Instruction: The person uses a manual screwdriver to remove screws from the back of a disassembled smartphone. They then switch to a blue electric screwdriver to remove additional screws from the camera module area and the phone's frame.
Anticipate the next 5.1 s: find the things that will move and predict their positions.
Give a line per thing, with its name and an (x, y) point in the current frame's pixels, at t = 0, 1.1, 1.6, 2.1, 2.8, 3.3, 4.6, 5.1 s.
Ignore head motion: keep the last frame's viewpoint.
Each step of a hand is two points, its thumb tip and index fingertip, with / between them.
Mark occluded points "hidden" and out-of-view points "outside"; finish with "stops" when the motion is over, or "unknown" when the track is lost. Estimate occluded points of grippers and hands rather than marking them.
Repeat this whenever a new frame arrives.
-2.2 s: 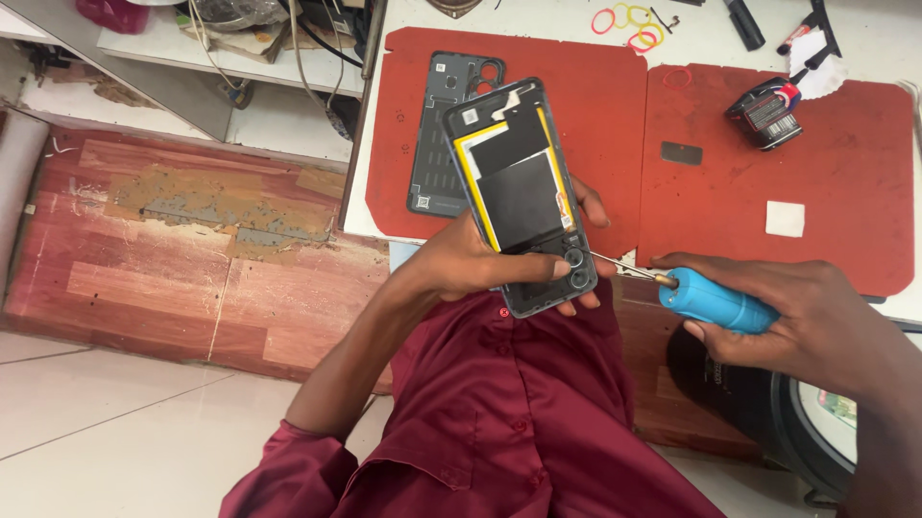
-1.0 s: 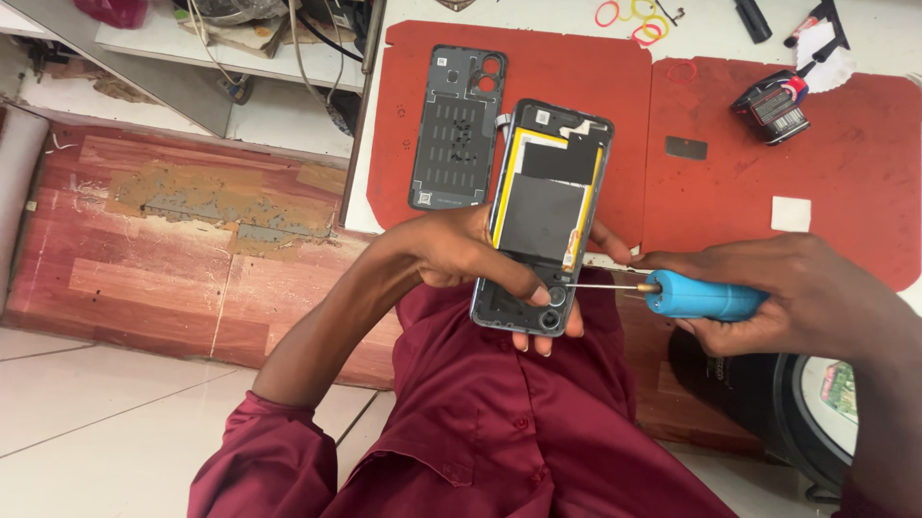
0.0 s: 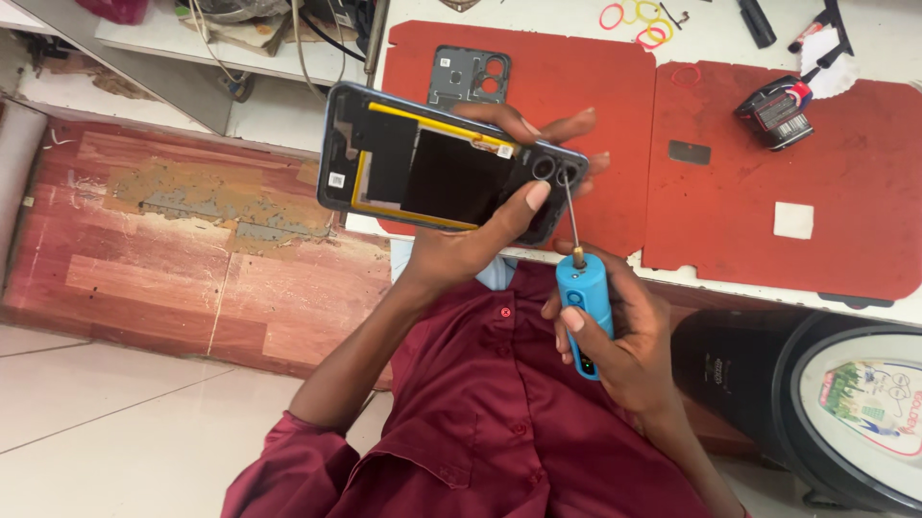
opened smartphone with exposed battery: (452, 165) (441, 173) (443, 185) (445, 164) (460, 165) (458, 161) (450, 163) (449, 165)
blue electric screwdriver: (585, 309) (574, 312) (580, 311) (618, 313) (621, 322) (631, 317) (616, 333) (586, 333)
left hand: (540, 191)/(527, 149) (530, 178)/(506, 127) (528, 194)/(510, 147) (526, 192)/(511, 135) (550, 204)/(533, 140) (552, 203)/(529, 132) (540, 202)/(517, 135) (542, 200)/(517, 138)
right hand: (567, 308)/(566, 251) (557, 306)/(550, 254) (560, 305)/(557, 252) (593, 312)/(588, 256) (598, 323)/(592, 271) (607, 321)/(609, 267) (593, 332)/(592, 279) (569, 321)/(559, 273)

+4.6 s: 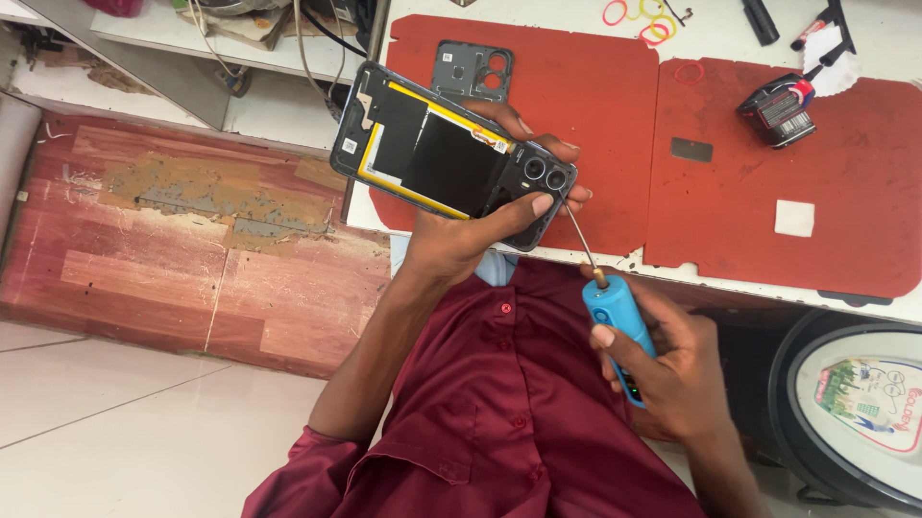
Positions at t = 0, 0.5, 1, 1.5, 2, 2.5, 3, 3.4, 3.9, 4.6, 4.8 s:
opened smartphone with exposed battery: (452, 160) (451, 162) (459, 157) (481, 158) (477, 157) (481, 158) (465, 154) (453, 157) stops
blue electric screwdriver: (618, 331) (588, 331) (624, 325) (683, 294) (667, 291) (683, 304) (638, 308) (609, 332) (597, 334) (622, 317) (613, 320)
left hand: (544, 199)/(520, 132) (545, 198)/(520, 134) (550, 209)/(528, 141) (559, 231)/(552, 159) (558, 231)/(551, 159) (559, 233)/(554, 161) (557, 210)/(534, 140) (546, 205)/(522, 135) (541, 203)/(516, 133) (521, 172)/(524, 127) (496, 152)/(517, 115)
right hand: (595, 330)/(594, 276) (571, 319)/(561, 270) (599, 325)/(595, 273) (664, 325)/(659, 267) (641, 317)/(640, 271) (660, 330)/(659, 276) (609, 310)/(609, 257) (583, 324)/(577, 273) (571, 331)/(569, 274) (600, 307)/(597, 253) (596, 310)/(590, 257)

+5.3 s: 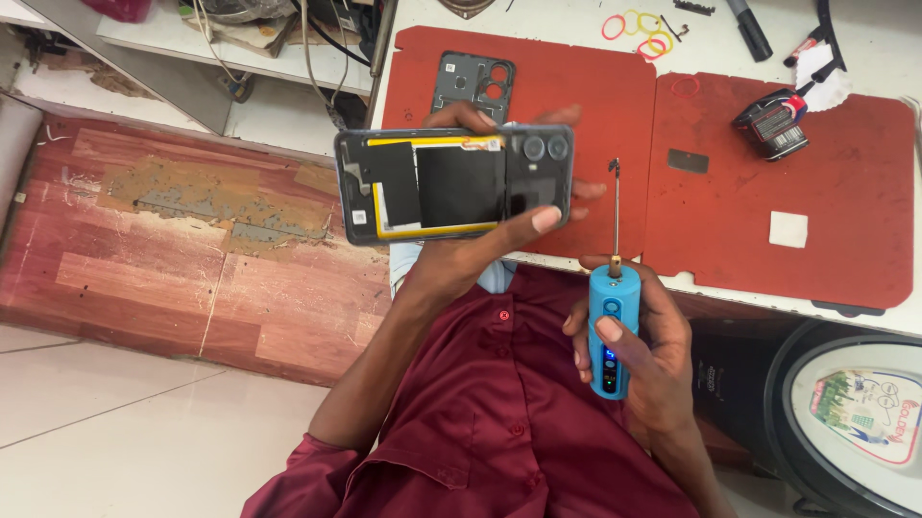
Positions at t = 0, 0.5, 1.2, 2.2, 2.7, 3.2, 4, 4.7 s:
opened smartphone with exposed battery: (454, 184) (436, 220) (404, 229) (464, 229) (461, 215) (479, 222) (472, 165) (515, 185)
blue electric screwdriver: (614, 325) (576, 325) (572, 333) (713, 257) (826, 315) (801, 272) (563, 353) (558, 341)
left hand: (546, 207)/(505, 127) (560, 196)/(512, 139) (538, 181)/(466, 160) (600, 239)/(545, 165) (551, 325)/(525, 159) (566, 363)/(549, 176) (410, 88)/(536, 118) (484, 111)/(585, 141)
right hand: (598, 318)/(590, 262) (563, 322)/(556, 267) (585, 343)/(555, 276) (648, 235)/(721, 197) outside (765, 294)/(805, 258) (538, 370)/(518, 309) (533, 351)/(518, 301)

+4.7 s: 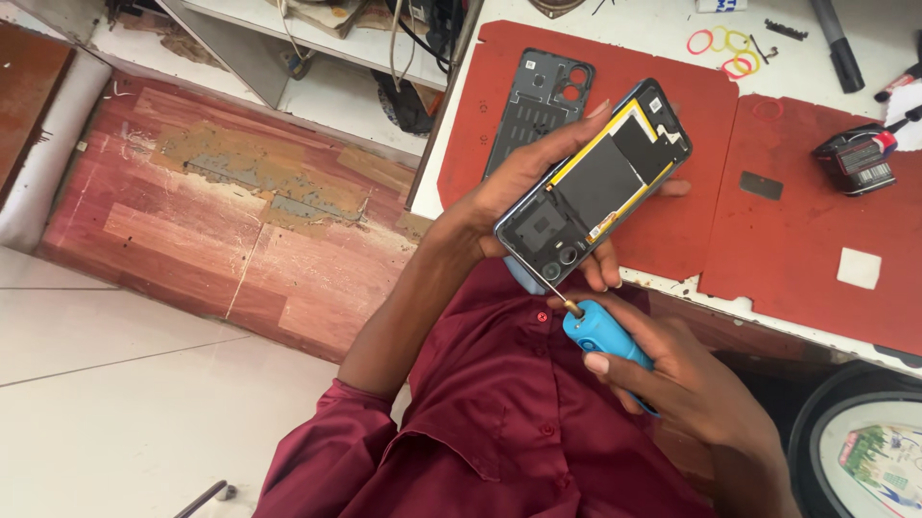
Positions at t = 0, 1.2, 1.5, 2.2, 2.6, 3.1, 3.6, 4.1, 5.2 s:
opened smartphone with exposed battery: (594, 184) (564, 134) (554, 131) (540, 134) (544, 142) (552, 149) (541, 161) (578, 147) (575, 150)
blue electric screwdriver: (608, 347) (567, 376) (556, 374) (545, 355) (543, 349) (542, 338) (541, 346) (570, 343) (556, 334)
left hand: (580, 105)/(672, 149) (495, 87)/(616, 80) (472, 89)/(602, 75) (467, 109)/(595, 95) (459, 112)/(592, 129) (476, 110)/(586, 75) (468, 105)/(591, 117) (519, 83)/(597, 39) (500, 85)/(590, 39)
right hand: (584, 352)/(567, 302) (550, 365)/(519, 329) (544, 360)/(513, 329) (534, 340)/(506, 316) (534, 332)/(503, 311) (538, 318)/(505, 307) (534, 336)/(499, 310) (560, 322)/(523, 289) (546, 315)/(519, 295)

